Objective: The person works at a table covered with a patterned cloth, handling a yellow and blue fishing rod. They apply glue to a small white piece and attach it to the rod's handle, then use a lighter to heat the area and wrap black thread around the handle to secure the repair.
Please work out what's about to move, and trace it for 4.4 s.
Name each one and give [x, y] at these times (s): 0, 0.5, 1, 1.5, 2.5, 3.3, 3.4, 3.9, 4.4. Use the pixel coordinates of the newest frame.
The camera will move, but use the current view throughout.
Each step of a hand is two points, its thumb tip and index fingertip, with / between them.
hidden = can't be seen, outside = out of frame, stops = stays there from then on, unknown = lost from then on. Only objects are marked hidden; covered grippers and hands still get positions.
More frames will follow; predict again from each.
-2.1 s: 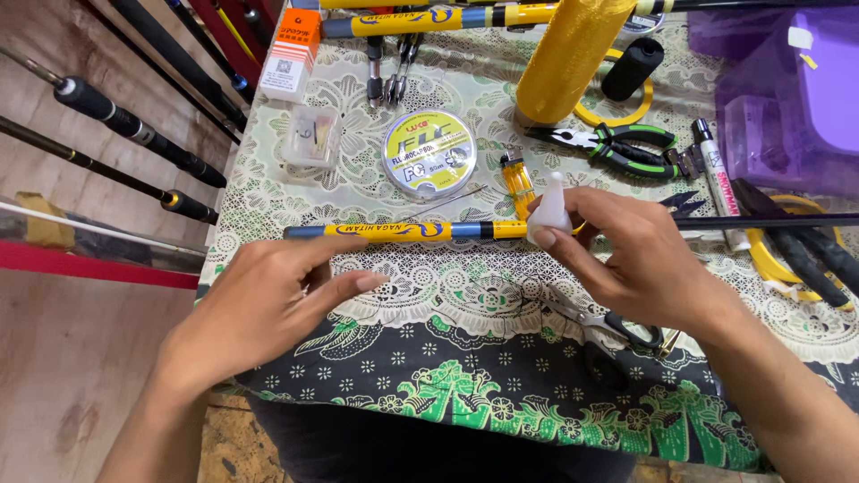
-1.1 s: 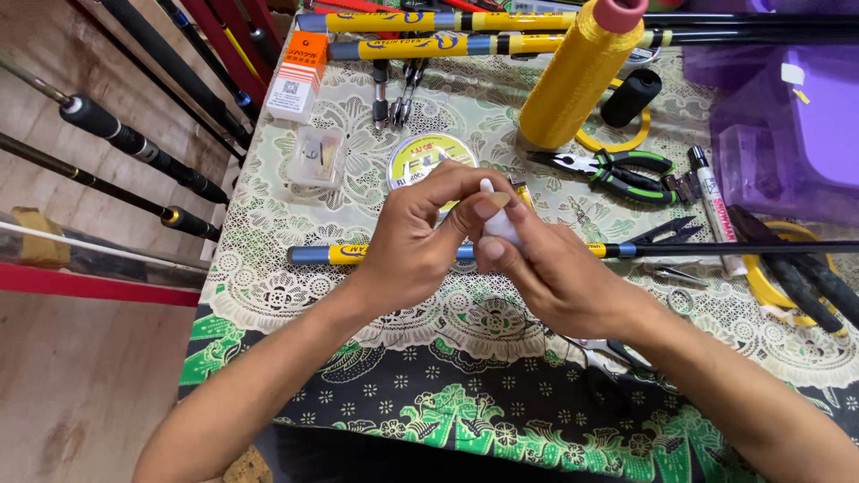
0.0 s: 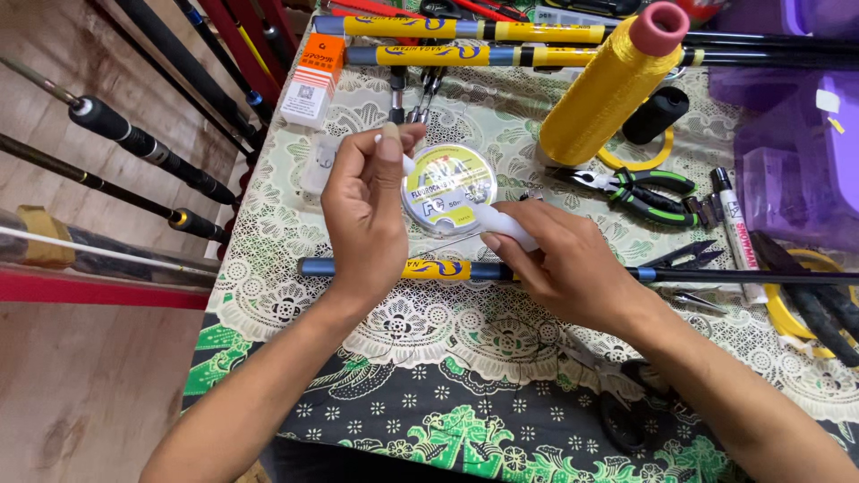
left hand: [392, 143]/[410, 148] [392, 147]/[411, 148] [387, 147]/[406, 146] [389, 150]/[409, 147] [388, 151]/[409, 147] [388, 150]/[408, 147] [388, 149]/[408, 146] [388, 149]/[410, 152] [411, 155]/[431, 160]
right hand: [494, 235]/[489, 213] [488, 229]/[485, 212] [482, 232]/[481, 215] [476, 235]/[478, 221] [475, 234]/[475, 221] [478, 234]/[478, 221] [480, 232]/[478, 218] [490, 222]/[483, 200] [500, 224]/[504, 194]

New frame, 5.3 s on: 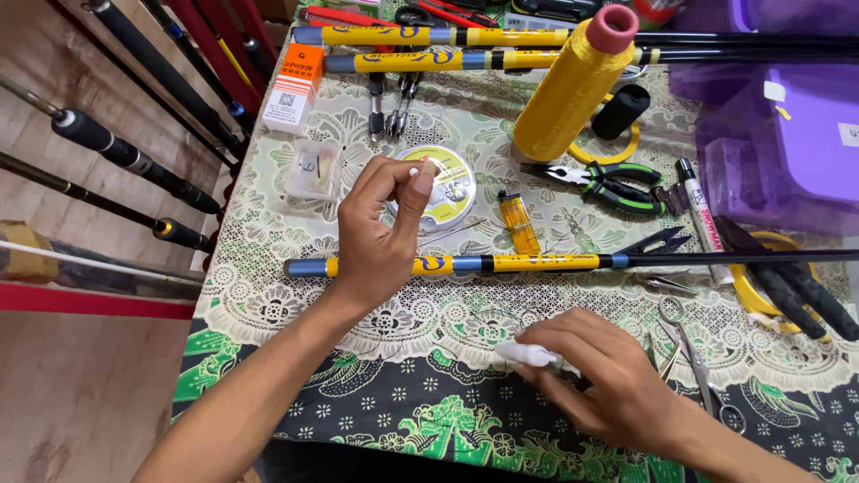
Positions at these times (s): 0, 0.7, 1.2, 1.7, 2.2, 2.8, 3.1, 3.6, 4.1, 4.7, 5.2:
small white glue bottle: [534, 356] [545, 296] [522, 343] [533, 325] [539, 328] [546, 333] [547, 337] [549, 340] [562, 337] [669, 143] [663, 133]
white pointed glue cap: [415, 173] [475, 236] [486, 242] [489, 246] [517, 287] [527, 300] [530, 305] [535, 308] [545, 308] [714, 124] [698, 104]
left hand: [426, 178]/[434, 183] [483, 246]/[487, 213] [491, 250]/[499, 228] [494, 256]/[501, 233] [517, 295]/[530, 274] [531, 305]/[538, 296] [533, 308]/[542, 306] [544, 317]/[551, 313] [550, 319]/[564, 307] [499, 245]/[513, 229] [497, 253]/[512, 237]
right hand: [524, 369]/[518, 344] [551, 303]/[536, 277] [511, 353]/[505, 329] [531, 323]/[515, 299] [523, 339]/[533, 336] [532, 344]/[527, 323] [534, 348]/[528, 318] [535, 346]/[541, 335] [546, 337]/[537, 310] [673, 138]/[688, 134] [683, 112]/[695, 121]

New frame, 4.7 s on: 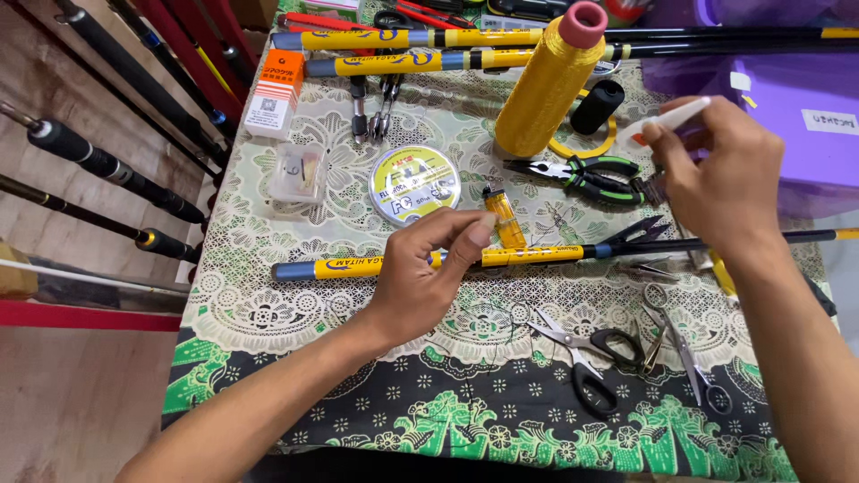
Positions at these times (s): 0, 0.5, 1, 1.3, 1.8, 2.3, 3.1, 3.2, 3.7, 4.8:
white pointed glue cap: [685, 113] [670, 96] [669, 92] [669, 103] stops
yellow and blue fishing rod: [532, 255] [532, 255] [532, 255] [532, 255] [532, 255] [532, 255] [532, 255] [532, 255] [533, 257] [554, 246]
left hand: [484, 235]/[498, 220] [483, 243]/[497, 227] [486, 245]/[497, 232] [486, 245]/[495, 229] [480, 240]/[490, 225] [480, 235]/[485, 224] [493, 253]/[482, 241] [486, 256]/[480, 246] [451, 288]/[457, 252] [476, 275]/[471, 259]
right hand: [647, 128]/[661, 123] [656, 104]/[668, 112] [646, 98]/[653, 111] [649, 109]/[663, 137] [700, 276]/[700, 275] [716, 382]/[698, 376] [744, 360]/[724, 355] [743, 362]/[724, 356] [728, 355]/[708, 351] [723, 356]/[703, 351]

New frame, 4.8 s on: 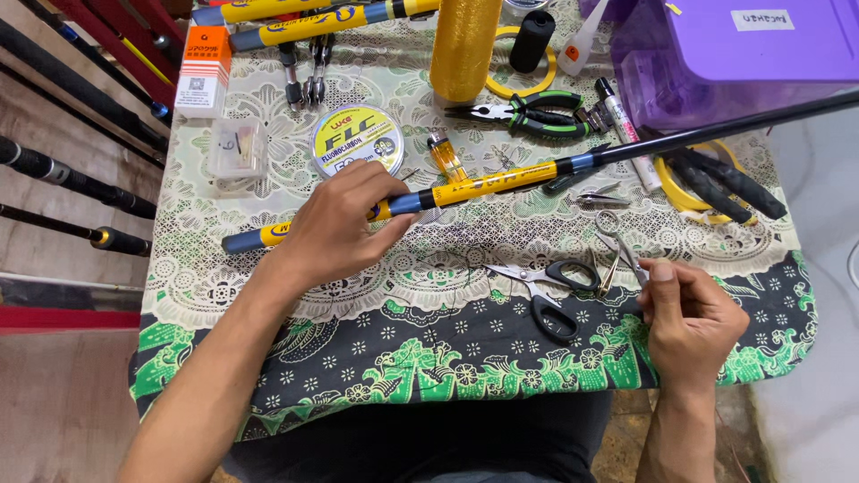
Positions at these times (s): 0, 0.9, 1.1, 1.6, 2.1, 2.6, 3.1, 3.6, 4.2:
yellow and blue fishing rod: [495, 182] [530, 140] [529, 140] [522, 132] [520, 127] [516, 116] [535, 136] [508, 107] [462, 73]
short piece of black thread: [463, 264] [463, 264] [463, 264] [463, 264] [466, 260] [511, 240] [461, 259] [471, 240] [470, 240]
left hand: [414, 218]/[407, 202] [419, 216]/[413, 196] [421, 217]/[415, 199] [417, 214]/[411, 198] [412, 213]/[407, 200] [408, 212]/[408, 201] [430, 262]/[443, 219] [437, 243]/[447, 221] [416, 236]/[427, 199]
right hand: [662, 262]/[645, 262] [595, 250]/[571, 231] [592, 255]/[564, 239] [539, 264]/[532, 241] [471, 260]/[482, 252] [515, 237]/[516, 240] [468, 248]/[470, 250] [500, 213]/[501, 217] [517, 194]/[522, 201]

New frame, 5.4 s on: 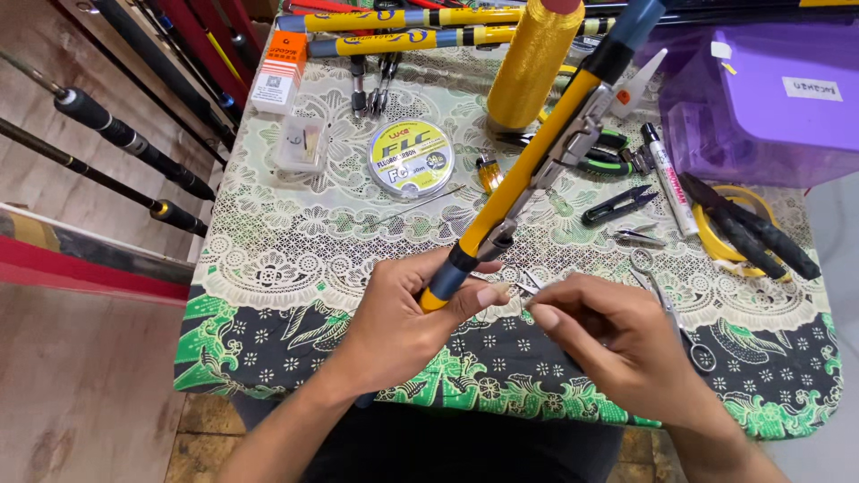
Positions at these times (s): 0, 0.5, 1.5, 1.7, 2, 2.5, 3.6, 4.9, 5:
yellow and blue fishing rod: [530, 161] [543, 192] [558, 222] [558, 225] [559, 222] [560, 225] [560, 224] [575, 220] [581, 219]
short piece of black thread: [519, 301] [570, 317] [507, 313] [507, 312] [510, 311] [511, 309] [509, 329] [519, 323] [525, 324]
left hand: [499, 291]/[504, 267] [501, 304]/[506, 276] [484, 317]/[481, 289] [488, 323]/[470, 295] [490, 318]/[470, 298] [495, 321]/[484, 286] [479, 312]/[498, 317] [484, 300]/[509, 320] [487, 304]/[510, 322]
right hand: [540, 313]/[531, 316] [633, 314]/[627, 312] [511, 325]/[511, 325] [513, 321]/[515, 319] [514, 322]/[514, 321] [513, 321]/[512, 319] [512, 351]/[540, 303] [540, 349]/[531, 296] [544, 342]/[533, 300]

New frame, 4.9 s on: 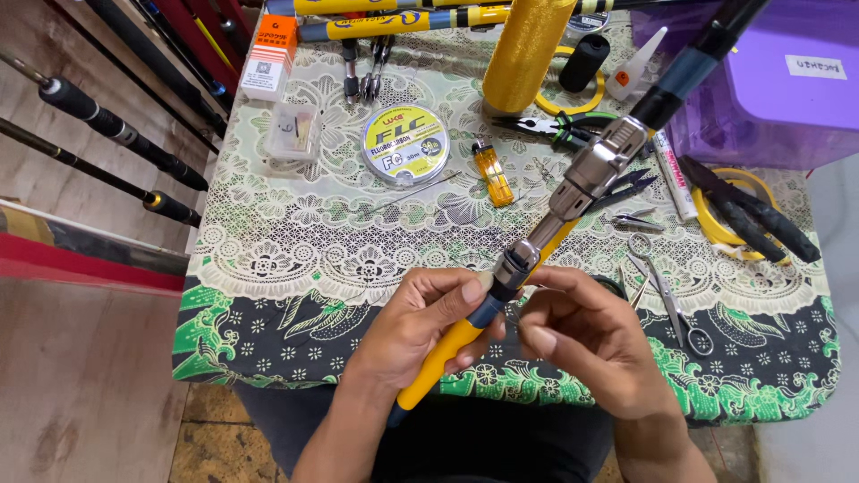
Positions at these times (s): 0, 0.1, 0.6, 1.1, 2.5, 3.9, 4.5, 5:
yellow and blue fishing rod: [570, 205] [577, 204] [615, 232] [636, 235] [597, 202] [588, 196] stops
short piece of black thread: [511, 310] [518, 311] [528, 316] [538, 302] [543, 300] [533, 283] stops
left hand: [479, 288]/[504, 308] [481, 292]/[505, 310] [501, 303]/[518, 336] [509, 301]/[534, 287] [496, 292]/[495, 288] [486, 281]/[486, 279] stops
right hand: [536, 336]/[526, 284] [540, 329]/[529, 287] [530, 329]/[524, 286] [539, 313]/[544, 284] [551, 312]/[540, 294] [543, 310]/[538, 297] [548, 309]/[546, 301] [541, 318]/[538, 310]

